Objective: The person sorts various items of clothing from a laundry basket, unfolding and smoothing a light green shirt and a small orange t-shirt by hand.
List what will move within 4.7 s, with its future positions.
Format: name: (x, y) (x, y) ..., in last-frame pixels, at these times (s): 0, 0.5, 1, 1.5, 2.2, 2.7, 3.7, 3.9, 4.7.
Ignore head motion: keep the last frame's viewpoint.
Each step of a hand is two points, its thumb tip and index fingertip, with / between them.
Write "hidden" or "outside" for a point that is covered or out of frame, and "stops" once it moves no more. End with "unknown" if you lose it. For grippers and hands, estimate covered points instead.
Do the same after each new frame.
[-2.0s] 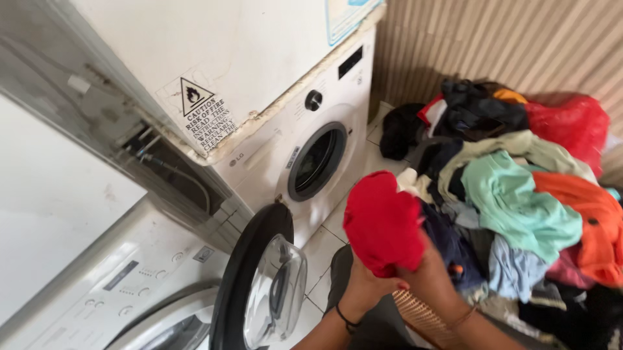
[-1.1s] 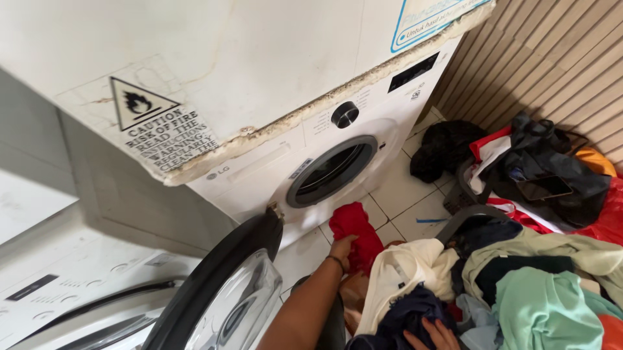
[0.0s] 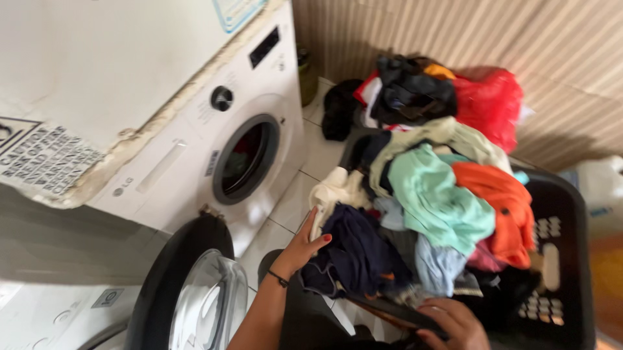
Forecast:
black laundry basket: (472, 243) (470, 258) (469, 266) (461, 273) (470, 272) (515, 310) stops
light green shirt: (436, 199) (436, 199) (436, 199) (436, 199) (436, 199) (421, 240) (375, 278) (454, 244) (448, 279)
left hand: (331, 236)/(314, 206) (335, 245)/(323, 212) (334, 246)/(324, 217) (320, 270)/(310, 234) (320, 263)/(307, 230) (365, 283)/(345, 235) (366, 273)/(393, 257) (358, 221)/(388, 210) (429, 289)/(422, 269)
right hand: (419, 331)/(422, 307) (457, 339)/(459, 319) (456, 345)/(458, 328) outside/(449, 338) (461, 282)/(463, 264) (441, 336)/(441, 328) (515, 271)/(508, 264) outside outside/(538, 334)

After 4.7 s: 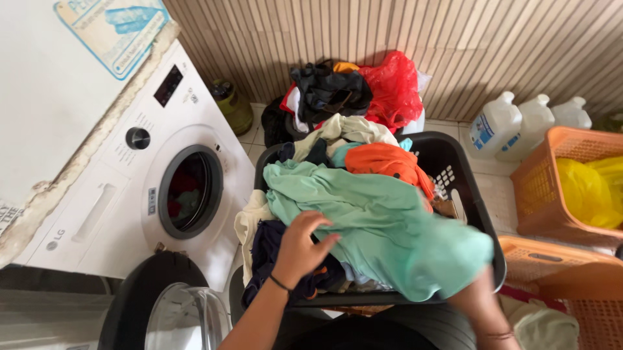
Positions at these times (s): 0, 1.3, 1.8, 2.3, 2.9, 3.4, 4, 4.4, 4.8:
light green shirt: (378, 228) (354, 260) (354, 260) (362, 249) (394, 245) (345, 267) (333, 248) (345, 241) (347, 248)
left hand: (340, 236)/(329, 222) (301, 248)/(299, 229) (323, 235)/(308, 211) (302, 172)/(304, 164) (331, 245)/(340, 226) (285, 271)/(298, 238) (345, 266)/(350, 235) (310, 224)/(311, 202) (290, 213)/(296, 198)
right hand: (431, 261)/(432, 240) (466, 278)/(460, 282) (504, 302)/(480, 291) (481, 295)/(460, 290) (522, 270)/(489, 258) (417, 288)/(412, 247) (395, 252)/(388, 252) (402, 214)/(393, 200) (399, 237)/(401, 213)

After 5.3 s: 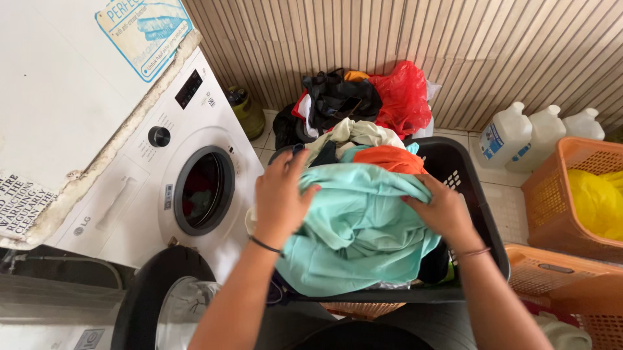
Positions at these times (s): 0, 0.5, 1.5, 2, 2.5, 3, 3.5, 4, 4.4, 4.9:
left hand: (321, 184)/(308, 155) (345, 229)/(336, 223) (313, 236)/(301, 227) (305, 221)/(313, 214) (315, 225)/(318, 211) (320, 229)/(311, 213) (353, 266)/(350, 234) (341, 240)/(343, 223) (341, 232)/(341, 230) (326, 211)/(326, 211)
right hand: (403, 199)/(412, 176) (367, 238)/(376, 231) (362, 236)/(359, 222) (352, 229)/(352, 220) (353, 222)/(354, 219) (398, 218)/(395, 216) (387, 230)/(388, 216) (374, 236)/(374, 221) (372, 248)/(358, 232) (405, 236)/(407, 229)

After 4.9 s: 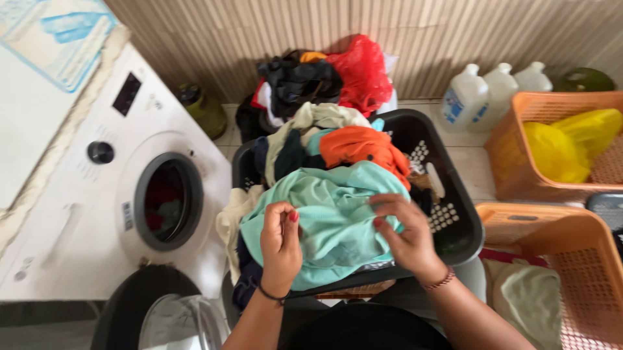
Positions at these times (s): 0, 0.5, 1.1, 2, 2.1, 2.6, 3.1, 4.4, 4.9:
light green shirt: (329, 222) (329, 213) (325, 223) (326, 230) (331, 228) (344, 222) (346, 227) (333, 233) (333, 233)
left hand: (293, 213)/(294, 212) (309, 207)/(289, 168) (296, 215)/(295, 202) (295, 210)/(291, 209) (284, 200)/(284, 201) (242, 231)/(241, 230) (328, 220)/(326, 207) (313, 244)/(312, 236) (290, 266)/(291, 258)
right hand: (378, 224)/(378, 217) (390, 175)/(398, 152) (391, 195)/(393, 189) (349, 274)/(347, 259) (353, 245)/(355, 226) (463, 174)/(463, 170) (373, 253)/(361, 238) (382, 212)/(385, 203) (351, 241)/(352, 231)

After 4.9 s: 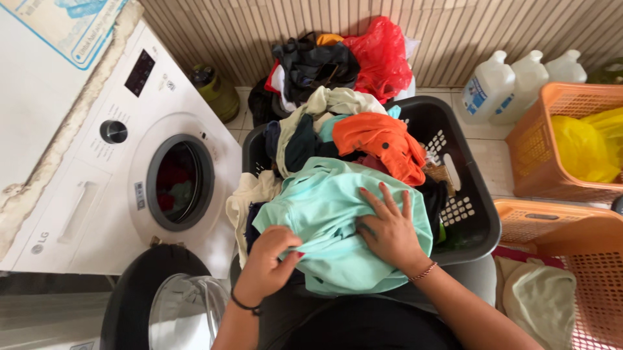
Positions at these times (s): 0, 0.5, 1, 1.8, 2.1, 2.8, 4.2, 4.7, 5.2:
light green shirt: (343, 224) (339, 223) (339, 224) (343, 218) (342, 217) (340, 224) (348, 224) (295, 221) (308, 202)
left hand: (298, 255)/(300, 247) (323, 238)/(318, 232) (307, 216)/(297, 214) (333, 270)/(328, 266) (346, 254)/(336, 244) (330, 240)/(335, 241) (366, 251)/(375, 212) (200, 185)/(208, 163) (140, 194)/(148, 176)
right hand: (360, 232)/(361, 222) (341, 246)/(346, 240) (400, 273)/(395, 268) (371, 244)/(369, 238) (371, 249)/(371, 231) (412, 237)/(410, 229) (402, 240)/(400, 234) (384, 254)/(384, 235) (499, 171)/(492, 161)

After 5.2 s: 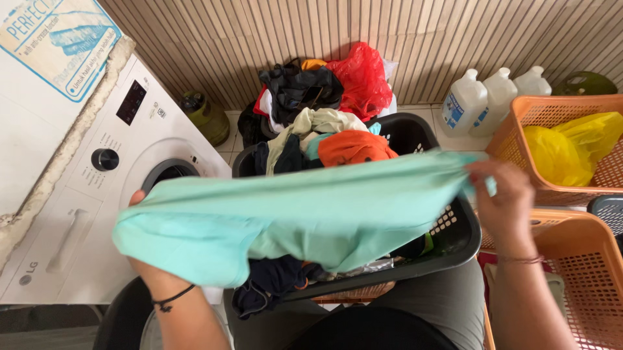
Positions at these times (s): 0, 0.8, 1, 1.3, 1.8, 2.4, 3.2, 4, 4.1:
light green shirt: (297, 216) (291, 224) (314, 194) (319, 232) (338, 256) (345, 266) (328, 273) (336, 243) (336, 200)
left hand: (132, 215)/(139, 196) (188, 193)/(172, 174) (198, 168)/(178, 147) (176, 220)/(162, 188) (267, 219)/(251, 200) (233, 282)/(236, 270) (192, 269)/(194, 265) (205, 269)/(204, 260) (195, 255)/(191, 241)
right hand: (478, 178)/(470, 168) (409, 238)/(404, 233) (475, 153)/(469, 155) (526, 200)/(521, 201) (386, 205)/(389, 194) (488, 211)/(483, 211) (429, 238)/(431, 230) (476, 206)/(473, 192) (481, 199)/(482, 190)

